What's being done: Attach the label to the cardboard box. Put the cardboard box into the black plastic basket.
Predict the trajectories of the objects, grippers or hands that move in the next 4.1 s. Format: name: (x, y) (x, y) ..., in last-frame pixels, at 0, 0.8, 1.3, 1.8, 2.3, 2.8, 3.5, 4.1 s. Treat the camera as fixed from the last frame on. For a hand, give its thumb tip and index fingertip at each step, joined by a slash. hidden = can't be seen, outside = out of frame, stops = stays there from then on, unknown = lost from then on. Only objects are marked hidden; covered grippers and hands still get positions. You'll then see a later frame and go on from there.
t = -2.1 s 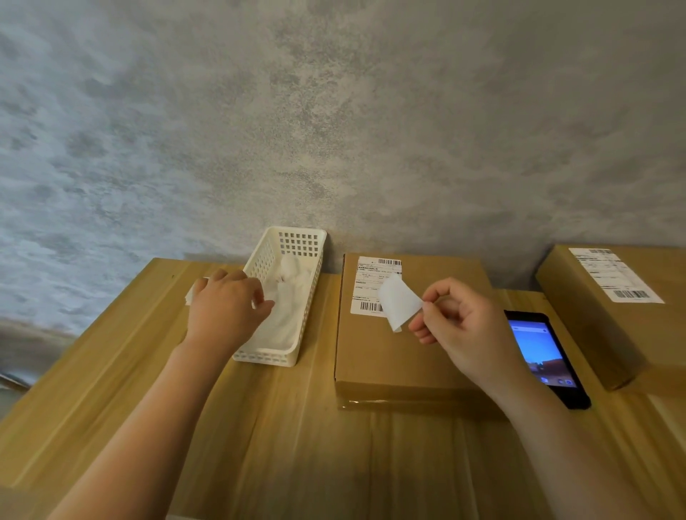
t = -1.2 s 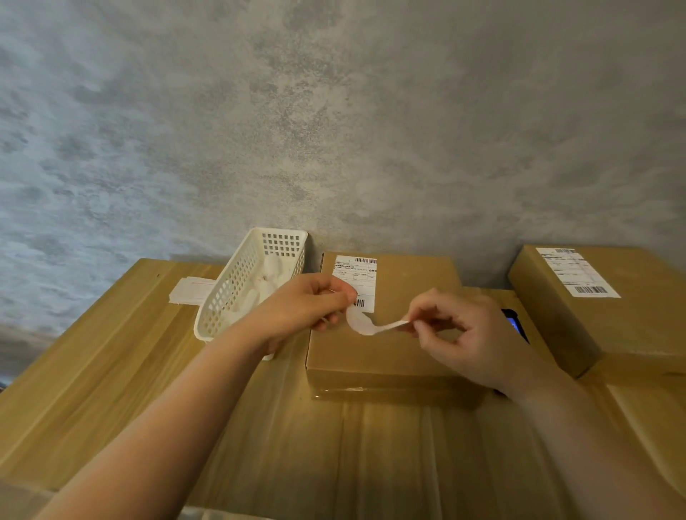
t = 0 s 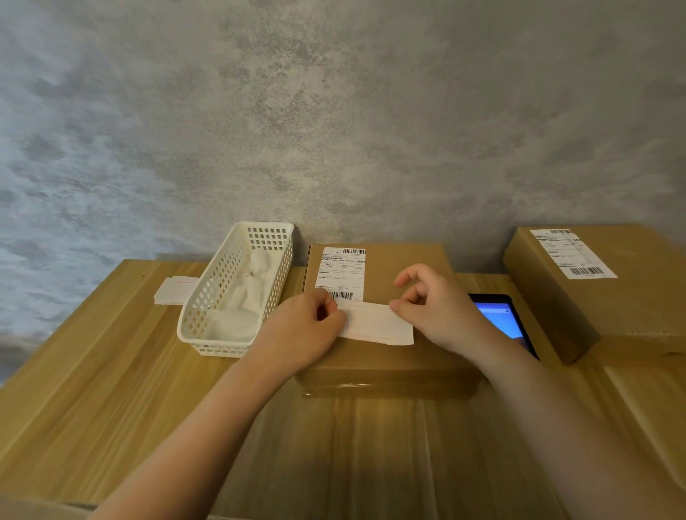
flat cardboard box: (382, 313) (382, 313) (382, 313) (380, 313) (391, 298) (157, 301) outside outside
white adhesive label: (374, 323) (375, 333) (375, 333) (378, 335) (381, 332) (103, 366) outside outside
left hand: (340, 308)/(336, 321) (350, 325)/(336, 311) (343, 360)/(351, 327) (336, 344)/(331, 306) (342, 348)/(327, 295) (35, 412)/(15, 332) outside outside
right hand: (388, 298)/(395, 282) (390, 313)/(397, 285) (413, 357)/(400, 327) (437, 346)/(445, 301) (450, 350)/(462, 302) (210, 365)/(243, 288) outside outside

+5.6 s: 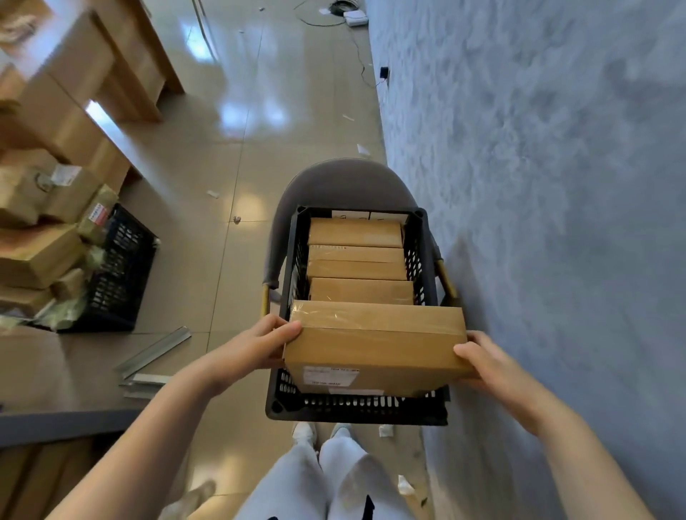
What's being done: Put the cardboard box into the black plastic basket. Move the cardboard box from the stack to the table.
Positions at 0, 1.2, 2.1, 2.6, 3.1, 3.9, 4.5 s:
flat cardboard box: (375, 345) (360, 382) (362, 383) (363, 386) (375, 393) (375, 393) hidden
white adhesive label: (356, 391) (342, 421) hidden hidden hidden hidden hidden
left hand: (302, 327)/(302, 330) (303, 363)/(302, 363) (326, 372)/(307, 362) (330, 380)/(325, 347) (348, 378)/(359, 345) outside unknown
right hand: (454, 345)/(448, 337) (411, 368)/(423, 368) (399, 379)/(415, 372) (393, 390)/(407, 358) (431, 420)/(464, 396) unknown

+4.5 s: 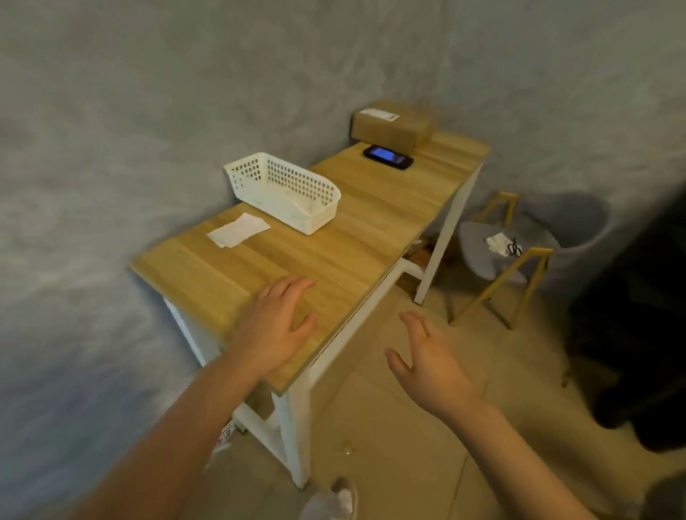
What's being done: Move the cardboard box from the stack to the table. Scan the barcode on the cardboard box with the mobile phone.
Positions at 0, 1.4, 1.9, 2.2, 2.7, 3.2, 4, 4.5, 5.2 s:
cardboard box with black print: (392, 125) (392, 125) (404, 126) (409, 119) (385, 127) (371, 157) (376, 152) stops
black mobile phone: (388, 157) (388, 157) (388, 157) (388, 157) (388, 157) (388, 157) (394, 150) (400, 120) (420, 132)
left hand: (318, 311)/(313, 280) (423, 135)/(404, 124) (427, 126)/(404, 113) (433, 117)/(410, 106) (409, 125)/(386, 125) (379, 163)/(361, 151) (388, 161)/(364, 154) (398, 163)/(363, 151) (396, 164)/(369, 157)
right hand: (387, 344)/(401, 306) (459, 136)/(460, 125) (437, 112)/(437, 109) (444, 107)/(436, 105) (423, 117)/(415, 110) (405, 153)/(395, 145) (393, 159)/(397, 153) (406, 123)/(399, 126) (426, 131)/(421, 134)

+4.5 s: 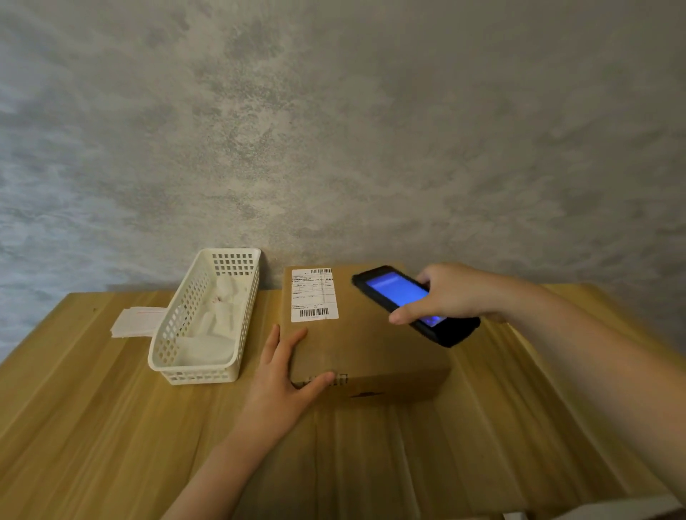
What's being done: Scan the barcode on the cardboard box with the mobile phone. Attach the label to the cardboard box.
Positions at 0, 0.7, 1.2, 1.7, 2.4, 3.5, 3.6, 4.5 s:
black mobile phone: (414, 305) (406, 355) (412, 350) (420, 353) (427, 355) (442, 341) stops
left hand: (334, 378)/(308, 321) (333, 377)/(310, 334) (333, 377)/(300, 339) (334, 379)/(299, 341) (331, 377)/(299, 339) (300, 349)/(293, 320) (267, 333)/(262, 308) (122, 323)/(110, 323)
right hand: (387, 321)/(416, 312) (370, 369)/(421, 356) (375, 359)/(427, 354) (381, 364)/(441, 353) (391, 366)/(447, 353) (423, 300)/(453, 282) (391, 283)/(416, 258) (258, 330)/(269, 305)

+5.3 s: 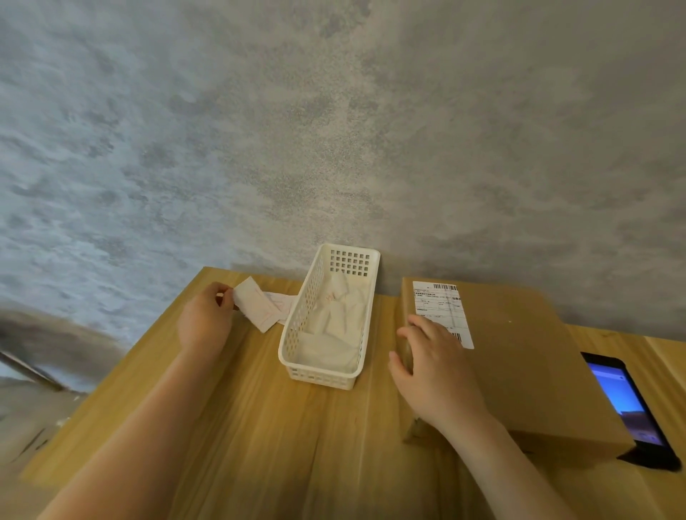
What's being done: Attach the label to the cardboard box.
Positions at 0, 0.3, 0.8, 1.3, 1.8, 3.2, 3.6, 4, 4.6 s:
white label with red print: (256, 303) (260, 290) (372, 315) (436, 348) (442, 349) (396, 329) (419, 359) (481, 340) (473, 341)
translucent label backing paper: hidden hidden hidden hidden hidden hidden (397, 362) (323, 307) (333, 318)
left hand: (226, 289)/(229, 290) (230, 279)/(235, 282) (340, 292)/(348, 288) (396, 361)/(406, 376) (412, 392)/(420, 400) (401, 385)/(397, 394) (380, 364)/(366, 370) (310, 312)/(298, 322) (327, 314)/(325, 308)
right hand: (389, 347)/(395, 323) (390, 347)/(393, 324) (405, 329)/(398, 312) (447, 330)/(440, 325) (455, 330)/(448, 323) (411, 388)/(408, 394) (442, 373)/(441, 383) (511, 338)/(505, 356) (496, 344)/(492, 357)

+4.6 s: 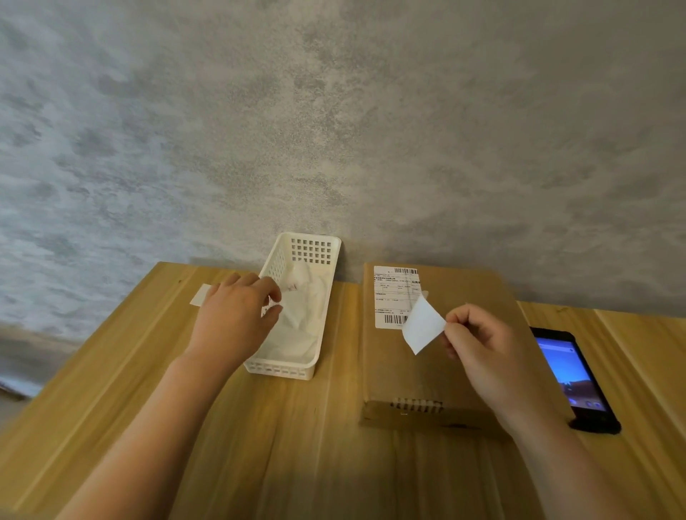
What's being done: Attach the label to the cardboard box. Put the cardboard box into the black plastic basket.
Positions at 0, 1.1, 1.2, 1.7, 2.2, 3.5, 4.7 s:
cardboard box with black print: (450, 344) (450, 344) (450, 344) (450, 344) (450, 344) (459, 350) outside
white label with red print: (423, 324) (446, 349) (458, 349) (476, 356) (477, 360) (475, 361) (49, 386)
left hand: (282, 304)/(279, 298) (412, 327)/(418, 339) (425, 327)/(428, 339) (451, 332)/(437, 335) (445, 346)/(448, 328) (393, 368)/(376, 322) outside
right hand: (445, 325)/(440, 339) (487, 352)/(485, 362) (501, 343)/(498, 358) (512, 346)/(517, 356) (512, 357)/(523, 338) (535, 382)/(538, 349) (128, 377)/(124, 325)

